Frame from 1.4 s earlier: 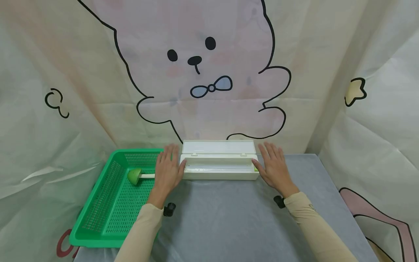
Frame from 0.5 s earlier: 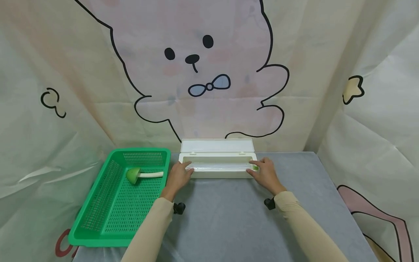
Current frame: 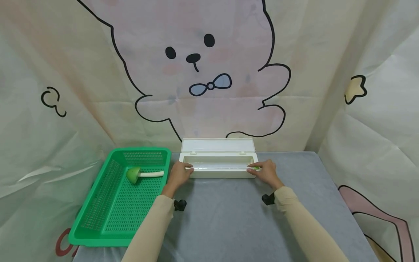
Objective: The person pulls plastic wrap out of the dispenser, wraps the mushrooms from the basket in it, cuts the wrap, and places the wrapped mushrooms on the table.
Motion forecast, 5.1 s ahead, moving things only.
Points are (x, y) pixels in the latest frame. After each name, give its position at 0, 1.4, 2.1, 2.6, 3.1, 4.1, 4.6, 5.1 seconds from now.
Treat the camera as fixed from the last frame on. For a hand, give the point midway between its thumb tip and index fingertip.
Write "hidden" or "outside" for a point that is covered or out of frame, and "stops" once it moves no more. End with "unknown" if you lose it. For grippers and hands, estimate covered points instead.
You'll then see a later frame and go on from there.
clear plastic wrap sheet: (219, 168) (219, 163) (220, 159) (221, 156) stops
left hand: (195, 169) (193, 160) (192, 154) (192, 149) (192, 147) stops
right hand: (251, 170) (253, 160) (255, 153) (258, 148) (259, 146) stops

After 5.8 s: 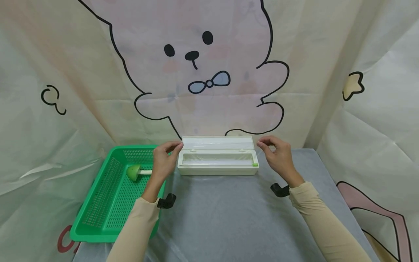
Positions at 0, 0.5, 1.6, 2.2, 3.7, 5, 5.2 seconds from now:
clear plastic wrap sheet: (220, 153) (220, 159) (219, 153) (220, 187) (221, 196) (219, 189) (219, 189)
left hand: (185, 144) (185, 159) (182, 147) (189, 186) (196, 186) stops
right hand: (261, 143) (263, 156) (265, 142) (257, 190) (247, 186) stops

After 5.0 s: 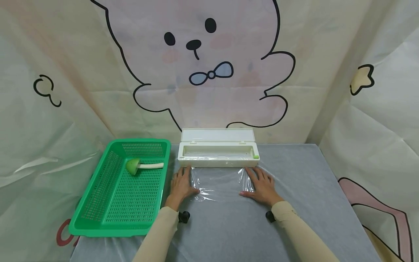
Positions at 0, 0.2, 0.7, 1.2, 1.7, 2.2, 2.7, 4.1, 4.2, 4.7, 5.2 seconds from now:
green-capped mushroom with white stem: (138, 167) (138, 167) (138, 167) (138, 167) (138, 167) (138, 167) (138, 167) (138, 166) (139, 166) (130, 157) (140, 146)
left hand: (198, 179) (197, 179) (196, 184) (196, 185) (193, 178) (155, 153) (134, 153) (131, 168) (131, 167) (121, 158) (133, 147)
right hand: (246, 181) (247, 181) (249, 187) stops

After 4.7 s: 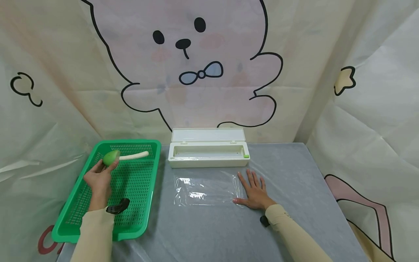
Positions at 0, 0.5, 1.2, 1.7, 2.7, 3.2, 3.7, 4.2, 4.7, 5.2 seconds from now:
green-capped mushroom with white stem: (118, 158) (129, 146) (195, 168) (204, 180) (206, 182) (206, 182) (205, 178) (205, 173) stops
clear plastic wrap sheet: (207, 191) (207, 191) (207, 191) (207, 191) (212, 193) (211, 190) (212, 184) (213, 177) stops
left hand: (109, 160) (121, 148) (189, 168) (200, 180) (197, 186) (183, 200) (186, 188) (183, 176) (184, 168) (194, 174)

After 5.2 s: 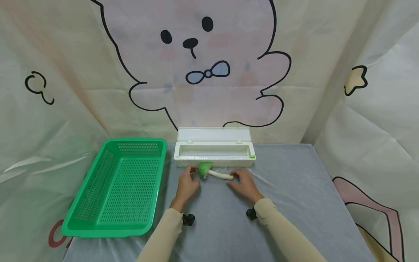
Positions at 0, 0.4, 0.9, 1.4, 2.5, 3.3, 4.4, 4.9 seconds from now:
green-capped mushroom with white stem: (209, 172) (209, 173) (211, 163) (209, 160) (210, 159) (211, 144) (212, 139) (213, 146)
clear plastic wrap sheet: (217, 174) (217, 174) (217, 166) (218, 163) (218, 162) (220, 149) (221, 144) (221, 149)
left hand: (199, 173) (206, 175) (208, 166) (206, 160) (204, 159) (202, 144) (202, 139) (202, 146)
right hand: (232, 179) (234, 177) (235, 168) (238, 160) (236, 158) (238, 145) (240, 140) (241, 145)

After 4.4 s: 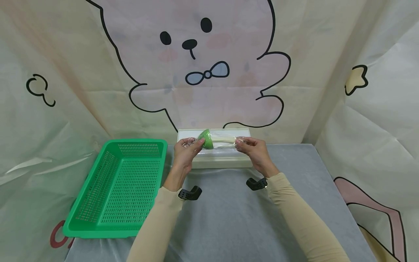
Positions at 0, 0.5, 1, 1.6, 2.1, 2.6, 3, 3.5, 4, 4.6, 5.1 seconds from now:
green-capped mushroom with white stem: (211, 140) (212, 146) (214, 165) (216, 179) (214, 176) (214, 174) (214, 173) (215, 173) (213, 176) stops
clear plastic wrap sheet: (221, 145) (220, 150) (221, 167) (220, 177) (220, 176) stops
left hand: (202, 140) (202, 147) (202, 164) (205, 178) (206, 176) (211, 177) (211, 175) (212, 176) (202, 169) (193, 158) (192, 160)
right hand: (239, 140) (240, 146) (242, 165) (238, 180) (235, 176) (232, 177) (232, 176) (233, 178) (243, 172) (246, 158) (248, 159)

